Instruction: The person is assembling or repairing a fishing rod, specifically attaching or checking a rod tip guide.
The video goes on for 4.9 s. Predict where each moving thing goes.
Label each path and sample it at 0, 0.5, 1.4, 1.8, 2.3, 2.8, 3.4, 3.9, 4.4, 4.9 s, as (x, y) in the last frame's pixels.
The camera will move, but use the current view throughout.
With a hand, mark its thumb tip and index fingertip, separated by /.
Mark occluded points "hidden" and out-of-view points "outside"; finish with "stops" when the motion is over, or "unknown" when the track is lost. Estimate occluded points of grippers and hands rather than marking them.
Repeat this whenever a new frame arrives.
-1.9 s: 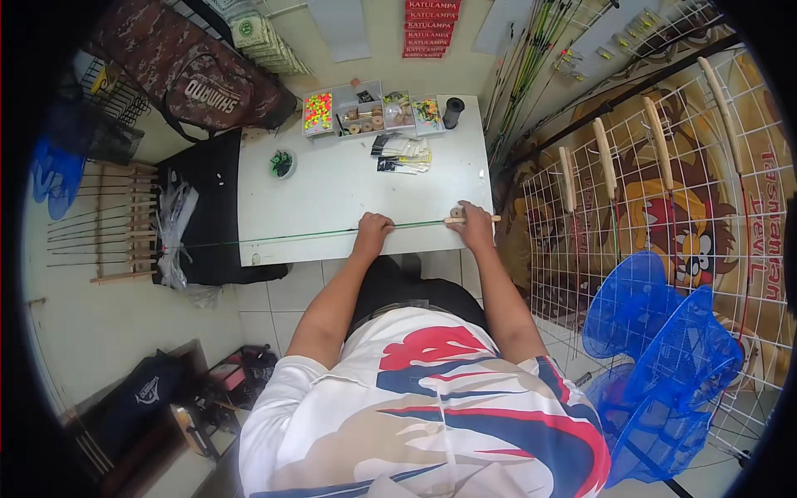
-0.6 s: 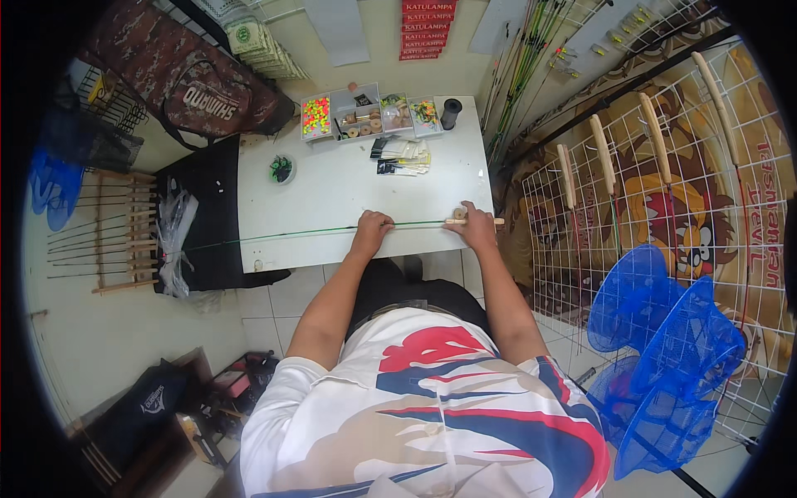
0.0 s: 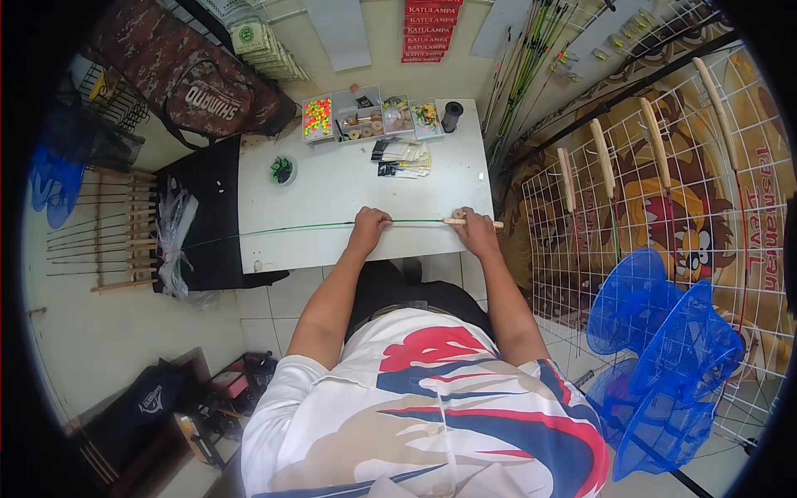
green fishing rod with wooden handle: (330, 224) (331, 231) (316, 234) (307, 235) stops
left hand: (389, 224)/(388, 221) (389, 230)/(388, 226) (371, 234)/(369, 230) (339, 246)/(338, 241) (317, 265)/(315, 253) (296, 267)/(295, 257) (245, 275)/(244, 271) (200, 272)/(198, 272) (207, 281)/(208, 281) (188, 271)/(186, 269)
right hand: (455, 227)/(463, 212) (453, 227)/(460, 213) (407, 234)/(404, 213) (372, 234)/(369, 225) (330, 247)/(330, 239) (301, 249)/(300, 240) (253, 257)/(253, 251) (216, 269)/(218, 265) (214, 264)/(218, 261) (224, 247)/(222, 237)

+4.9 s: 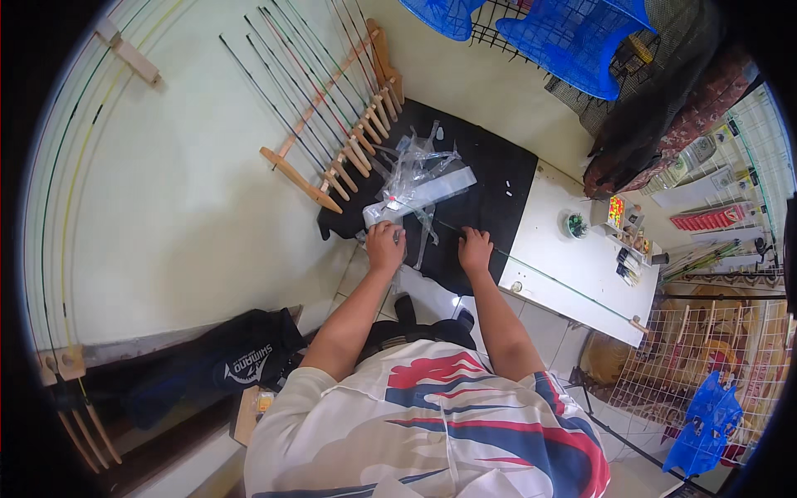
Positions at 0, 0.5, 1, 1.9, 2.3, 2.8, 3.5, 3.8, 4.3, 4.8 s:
green fishing rod with wooden handle: (557, 281) (555, 280) (561, 274) (543, 277) (539, 283) (535, 282) (543, 296) (559, 297) (574, 303) (580, 305)
left hand: (402, 234)/(399, 230) (394, 226)/(384, 211) (391, 223)/(381, 207) (447, 245)/(451, 243) (444, 246)/(446, 241) (512, 282)/(516, 276) (515, 286)/(517, 285) (526, 288)/(528, 286) (545, 294)/(546, 293) (551, 294)/(551, 294)
right hand: (463, 240)/(465, 229) (460, 237)/(462, 234) (476, 229)/(478, 226) (489, 261)/(493, 245) (549, 291)/(549, 284) (547, 291)/(543, 286) (570, 308)/(567, 303) (581, 309)/(576, 303) (592, 315)/(587, 309) (592, 316)/(591, 308)

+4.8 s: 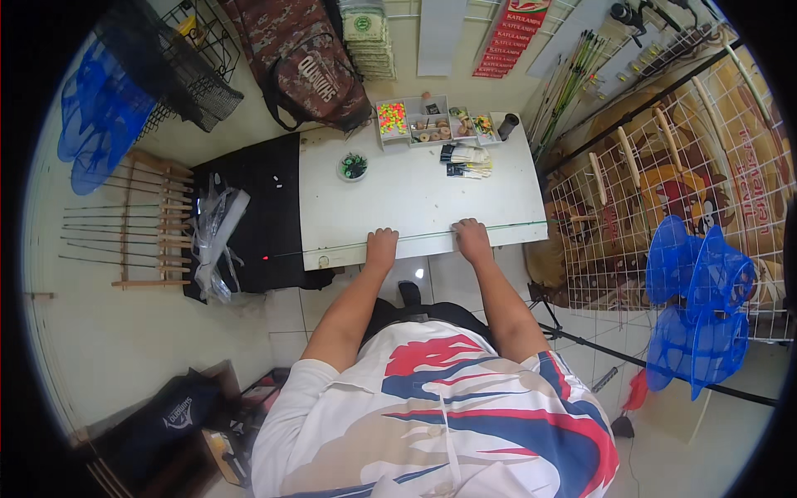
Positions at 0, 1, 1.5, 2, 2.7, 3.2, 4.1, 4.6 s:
green fishing rod with wooden handle: (430, 234) (425, 235) (403, 236) (366, 241) stops
left hand: (391, 242)/(393, 241) (395, 250)/(392, 232) (354, 252)/(350, 236) (268, 258)/(266, 249) (228, 258)/(218, 256) (236, 258)/(229, 249) (236, 264)/(235, 257) (243, 265)/(241, 257)
right hand: (460, 236)/(454, 229) (435, 241)/(431, 229) (372, 235)/(369, 227) (289, 239)/(288, 234) (249, 242)/(250, 238) (230, 243)/(236, 239) (246, 239)/(251, 238) (252, 222)/(255, 223)

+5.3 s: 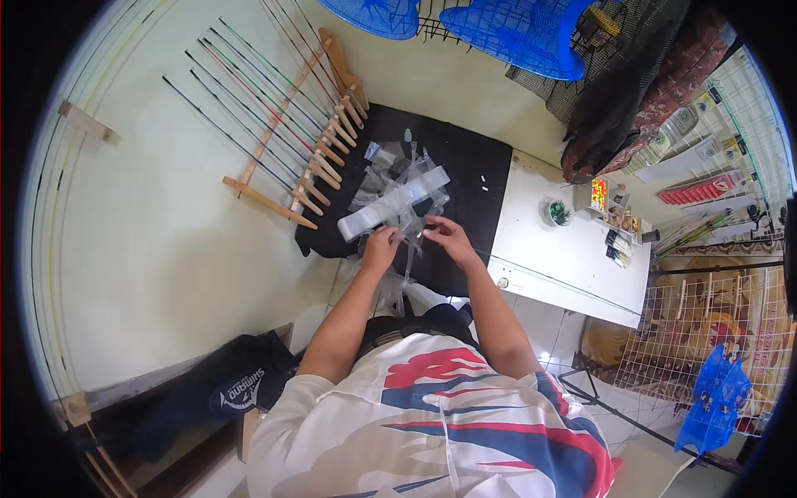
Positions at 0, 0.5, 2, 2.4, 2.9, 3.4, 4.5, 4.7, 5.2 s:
bundle of clear plastic sleeves: (394, 204) (395, 204) (397, 203) (395, 204) (394, 203) (396, 188) (391, 197) (390, 197) (383, 198)
single long clear plastic sleeve: (430, 214) (458, 182) (435, 211) (433, 212) (474, 162) (487, 158) (476, 165) (475, 165) (468, 203)
left hand: (401, 237)/(398, 231) (398, 239)/(394, 231) (411, 242)/(405, 235) (410, 244)/(404, 234) (388, 221)/(385, 212) (378, 168)/(374, 155) (388, 215)/(386, 195) (395, 217)/(389, 198) (477, 244)/(488, 227)
right hand: (430, 225)/(426, 221) (471, 197)/(470, 197) (441, 218)/(441, 217) (433, 215)/(433, 217) (483, 197)/(477, 200) (478, 207)/(478, 202) (470, 218)/(470, 218) (472, 224)/(472, 222) (496, 263)/(491, 265)

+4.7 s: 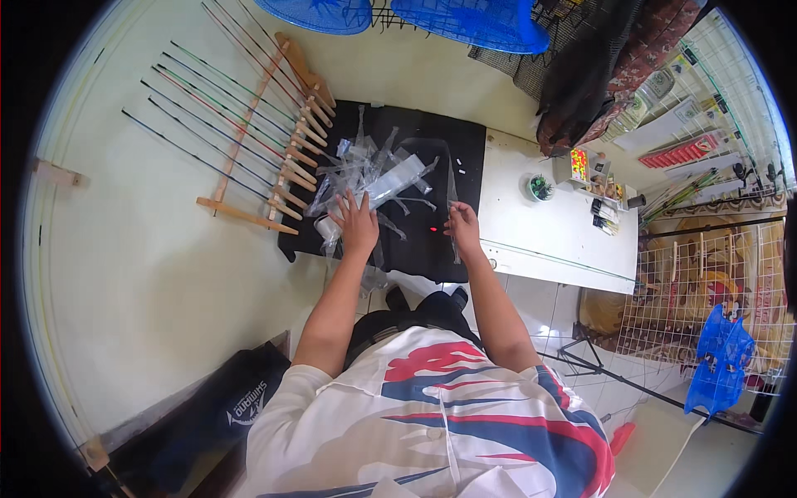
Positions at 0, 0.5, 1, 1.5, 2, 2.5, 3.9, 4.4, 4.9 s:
single long clear plastic sleeve: (446, 149) (443, 188) (483, 222) (501, 237) (474, 260) (460, 278) (506, 309) (517, 303) (515, 278)
left hand: (372, 212)/(364, 194) (457, 228)/(466, 210) (497, 245)/(496, 232) (516, 252)/(513, 244) (483, 269)/(469, 272) (464, 281)/(446, 290) (497, 318)/(490, 316) (508, 268)/(504, 260) (505, 238)/(503, 235)
right hand: (451, 209)/(451, 207) (480, 245)/(475, 248) (536, 252)/(530, 251) (568, 248)/(553, 230) (575, 237)/(574, 231) (571, 228)/(572, 225) (548, 278)/(540, 270) (521, 279)/(516, 276) (514, 253)/(510, 250)

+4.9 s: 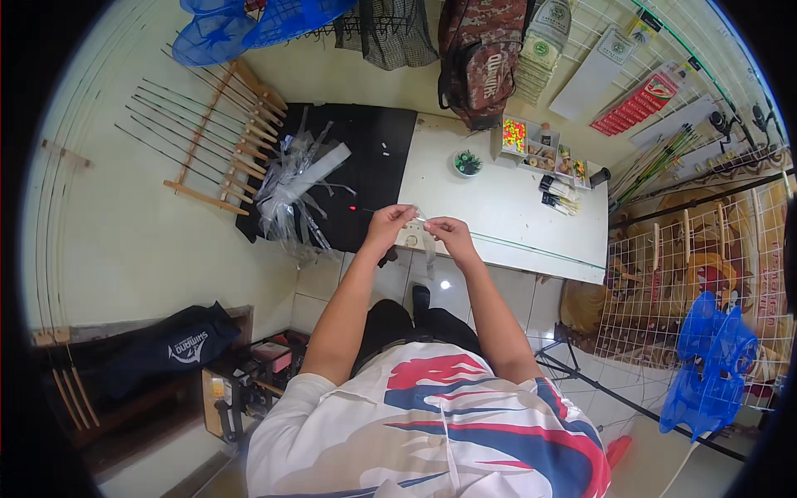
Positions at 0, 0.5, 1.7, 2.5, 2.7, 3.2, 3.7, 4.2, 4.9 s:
single long clear plastic sleeve: (430, 253) (414, 233) (373, 204) (356, 194) (354, 205) (351, 185) (366, 185) stops
left hand: (413, 210)/(416, 210) (405, 197)/(405, 197) (395, 200)/(395, 200) (339, 180)/(337, 183) (386, 180)/(383, 168) (335, 172)/(327, 173) (387, 197)/(381, 198) (407, 212)/(408, 204) (406, 211)/(406, 206)
right hand: (425, 226)/(425, 225) (428, 206)/(426, 207) (412, 207)/(417, 212) (431, 207)/(432, 212) (421, 209)/(423, 213) (427, 211)/(428, 215) (429, 215)/(431, 215) (418, 206)/(419, 207) (413, 205)/(415, 204)

